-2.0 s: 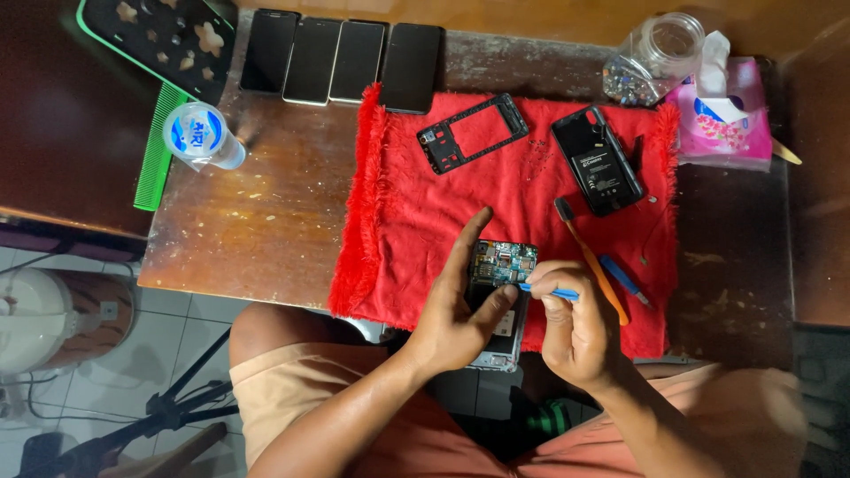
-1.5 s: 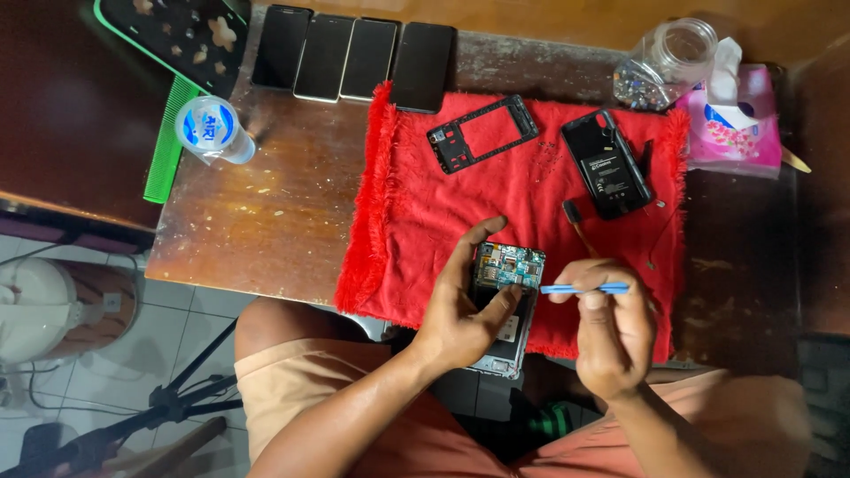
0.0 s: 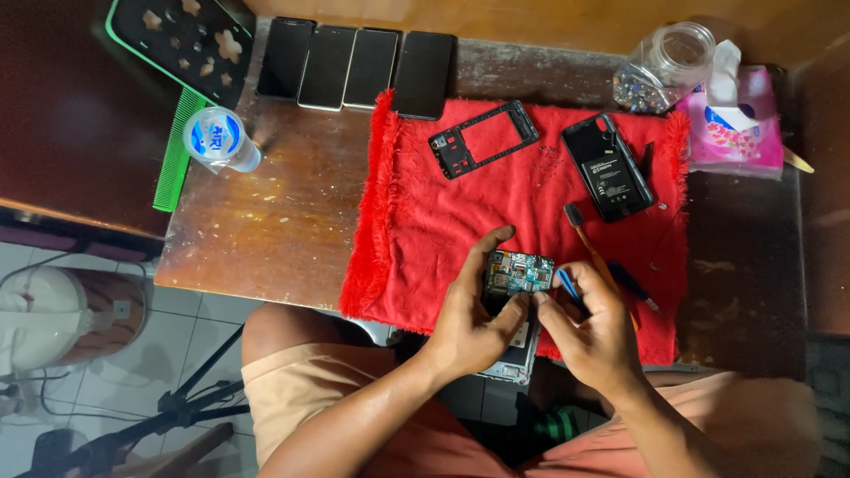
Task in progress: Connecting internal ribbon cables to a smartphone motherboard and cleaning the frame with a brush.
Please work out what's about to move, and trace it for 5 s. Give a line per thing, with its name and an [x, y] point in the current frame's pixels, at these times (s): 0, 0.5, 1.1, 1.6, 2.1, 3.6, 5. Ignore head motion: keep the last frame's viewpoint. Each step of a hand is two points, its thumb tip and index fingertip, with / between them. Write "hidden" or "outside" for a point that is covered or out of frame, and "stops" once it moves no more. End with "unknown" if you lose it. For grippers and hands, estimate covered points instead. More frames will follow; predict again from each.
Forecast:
opened smartphone with exposed motherboard: [514, 316] [516, 318] [518, 320] [516, 306] [539, 298] stops
blue plastic pry tool: [568, 284] [569, 284] [572, 286] [596, 255] [597, 274] [606, 282] [599, 283]
left hand: [527, 293]/[514, 233] [529, 297]/[517, 232] [534, 302]/[517, 230] [471, 291]/[499, 212] [507, 278]/[516, 219] [503, 275]/[513, 255] [501, 273]/[512, 257]
right hand: [542, 298]/[555, 302] [543, 300]/[552, 298] [545, 301]/[553, 299] [598, 262]/[577, 262] [561, 283]/[565, 270] [574, 291]/[576, 277] [569, 290]/[573, 276]

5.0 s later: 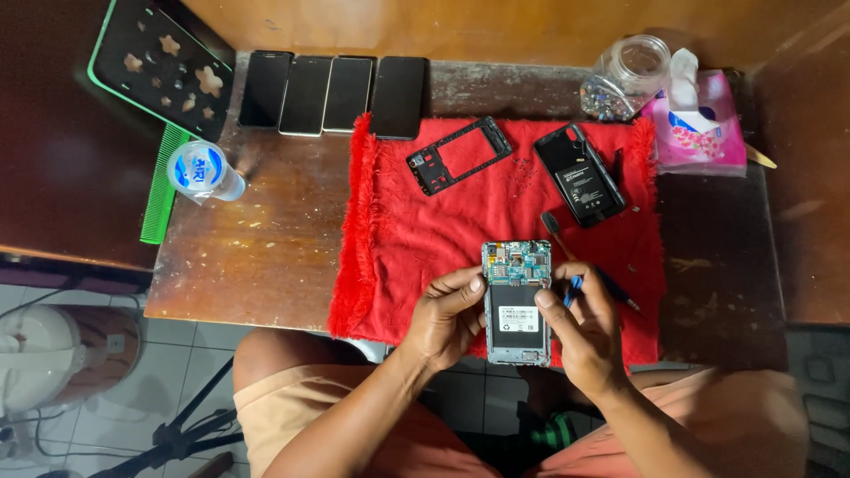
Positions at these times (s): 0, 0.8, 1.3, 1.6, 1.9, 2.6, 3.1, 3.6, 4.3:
opened smartphone with exposed motherboard: [518, 301] [502, 294] [483, 280] [485, 282] [491, 282] [475, 282] [475, 291] stops
blue plastic pry tool: [574, 288] [596, 260] [605, 244] [593, 250] [590, 251] hidden hidden hidden hidden
black plastic phone midframe: [460, 155] [460, 155] [460, 155] [460, 155] [460, 155] [460, 155] [460, 155] [465, 153] [441, 219]
left hand: [482, 283]/[491, 267] [469, 273]/[479, 260] [453, 259]/[464, 248] [456, 258]/[468, 248] [461, 266]/[471, 253] [462, 249]/[465, 245] [399, 216]/[407, 202] [457, 186]/[435, 148] [395, 225]/[427, 214]
right hand: [546, 297]/[549, 282] [599, 256]/[570, 256] [604, 257]/[603, 236] [597, 250]/[599, 237] [590, 258]/[592, 248] [568, 267]/[583, 256] [567, 269]/[583, 261] [584, 252]/[596, 256] [584, 257]/[582, 235]

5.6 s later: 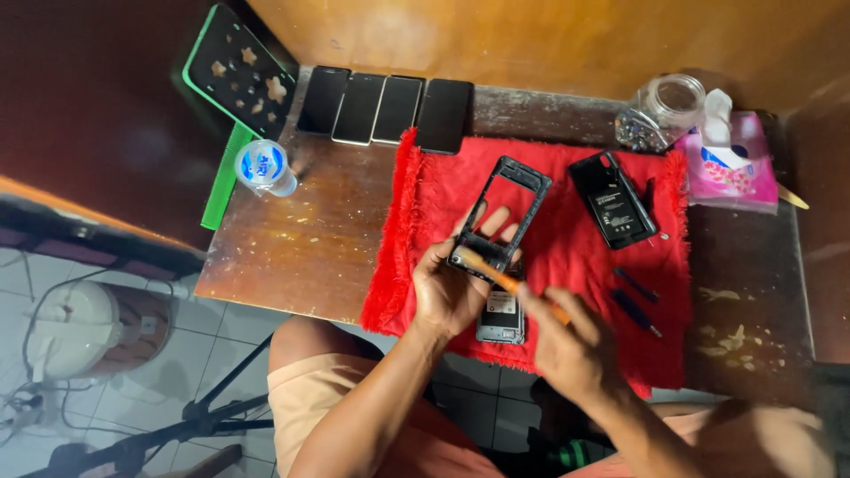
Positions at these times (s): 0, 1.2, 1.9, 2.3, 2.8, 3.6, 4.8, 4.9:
orange toothbrush: [513, 285] [566, 273] [601, 254] [612, 255] [622, 249] [560, 297] [671, 244] [656, 239]
black plastic phone midframe: [502, 218] [510, 225] [515, 232] [516, 232] [519, 231] [525, 227] [531, 245] [542, 262]
left hand: [453, 242]/[485, 205] [474, 227]/[491, 209] [484, 233]/[499, 212] [484, 233]/[499, 213] [489, 233]/[503, 212] [492, 226]/[507, 207] [487, 237]/[514, 224] [502, 251]/[528, 238]
right hand: [548, 309]/[525, 286] [614, 297]/[583, 286] [641, 283]/[614, 277] [651, 277]/[629, 276] [657, 273]/[630, 268] [597, 306]/[566, 303] [671, 271]/[680, 250] [628, 271]/[628, 249]

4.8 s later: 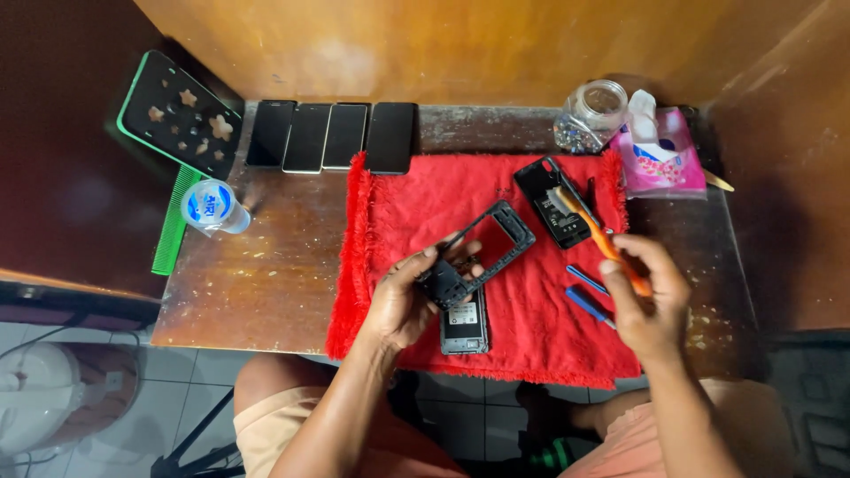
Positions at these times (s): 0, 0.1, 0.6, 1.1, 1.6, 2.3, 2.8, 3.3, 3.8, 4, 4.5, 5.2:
orange toothbrush: [600, 239] [587, 235] [494, 282] [498, 290] [487, 311] [500, 296] [500, 302] [515, 279] [537, 271] [534, 270] [554, 258] [571, 239]
black plastic phone midframe: [477, 254] [489, 269] [443, 287] [401, 252] [408, 247] [410, 248] [412, 245] [439, 260] [470, 280] [475, 282] [486, 295] [467, 281]
left hand: [434, 251]/[461, 235] [450, 263]/[476, 247] [438, 302]/[447, 232] [330, 270]/[413, 210] [340, 259]/[416, 217] [342, 251]/[423, 212] [345, 253]/[424, 217] [376, 246]/[451, 227] [415, 255]/[484, 262] [426, 258]/[484, 271] [449, 260]/[501, 275] [426, 250]/[489, 260]
right hand: [610, 263]/[616, 243] [572, 268]/[570, 247] [490, 315]/[488, 320] [513, 298]/[515, 301] [501, 312]/[508, 309] [509, 303]/[512, 307] [515, 304]/[519, 308] [527, 286]/[536, 284] [548, 277]/[557, 276] [548, 281]/[553, 282] [572, 264]/[585, 262] [585, 258]/[591, 260]

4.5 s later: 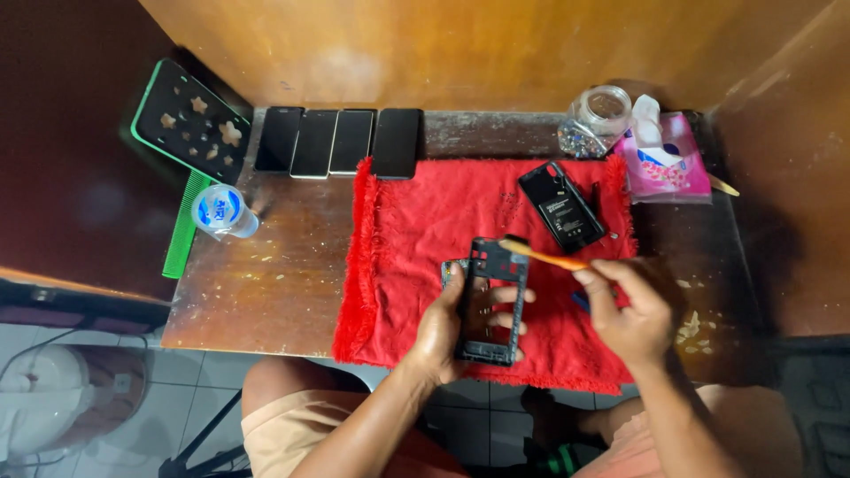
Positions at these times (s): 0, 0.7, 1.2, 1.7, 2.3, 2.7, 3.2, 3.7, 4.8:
orange toothbrush: [560, 263] [577, 244] [545, 259] [533, 285] [494, 316] [491, 319] [486, 326] [479, 327] [513, 303]
black plastic phone midframe: [493, 300] [473, 286] [481, 284] [475, 281] [462, 270] [435, 267] [401, 251] [402, 251] [405, 257]
left hand: [456, 265]/[508, 279] [433, 256]/[495, 265] [431, 256]/[503, 262] [425, 255]/[491, 257] [414, 246]/[470, 262] [370, 248]/[459, 238] [333, 253]/[411, 221] [335, 260]/[403, 212] [343, 287]/[419, 229]
right hand: [578, 268]/[591, 267] [591, 263]/[597, 265] [557, 274]/[561, 278] [552, 296]/[550, 296] [511, 325]/[517, 323] [507, 329]/[513, 324] [505, 338]/[506, 340] [498, 334]/[500, 328] [533, 321]/[531, 319]

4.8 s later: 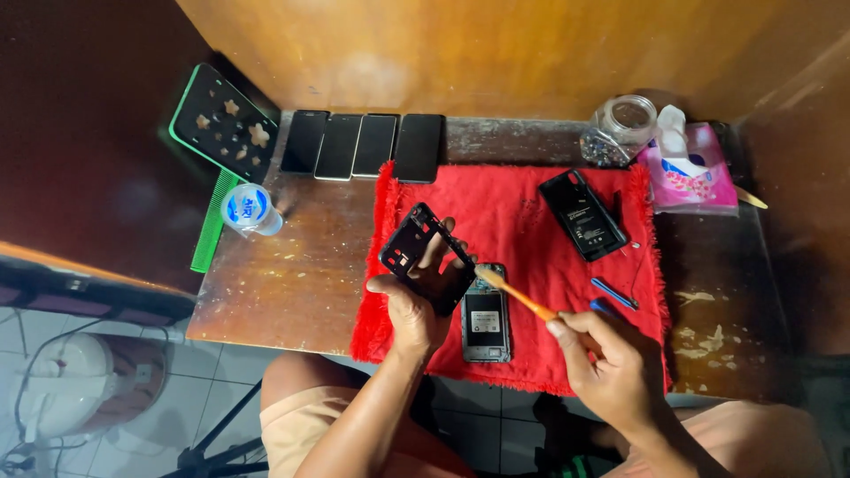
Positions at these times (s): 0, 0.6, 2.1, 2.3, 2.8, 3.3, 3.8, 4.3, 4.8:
orange toothbrush: [535, 308] [533, 308] [537, 302] [529, 299] [532, 298] [504, 323] [577, 257] [569, 255] [538, 289]
black plastic phone midframe: [429, 258] [423, 256] [448, 264] [483, 283] [493, 294] [480, 280] [435, 249] [414, 245] [416, 246]
left hand: [368, 284]/[443, 231] [362, 279]/[437, 225] [380, 256]/[465, 228] [420, 265]/[497, 250] [434, 270]/[519, 269] [421, 258]/[504, 262] [391, 199]/[434, 225] [422, 242]/[394, 204] [471, 298]/[445, 295]
right hand: [556, 328]/[553, 326] [554, 323]/[552, 330] [552, 325]/[553, 302] [548, 328]/[547, 303] [552, 330]/[550, 307] [529, 349]/[522, 332] [592, 287]/[588, 267] [576, 284]/[575, 265] [587, 285]/[586, 275]

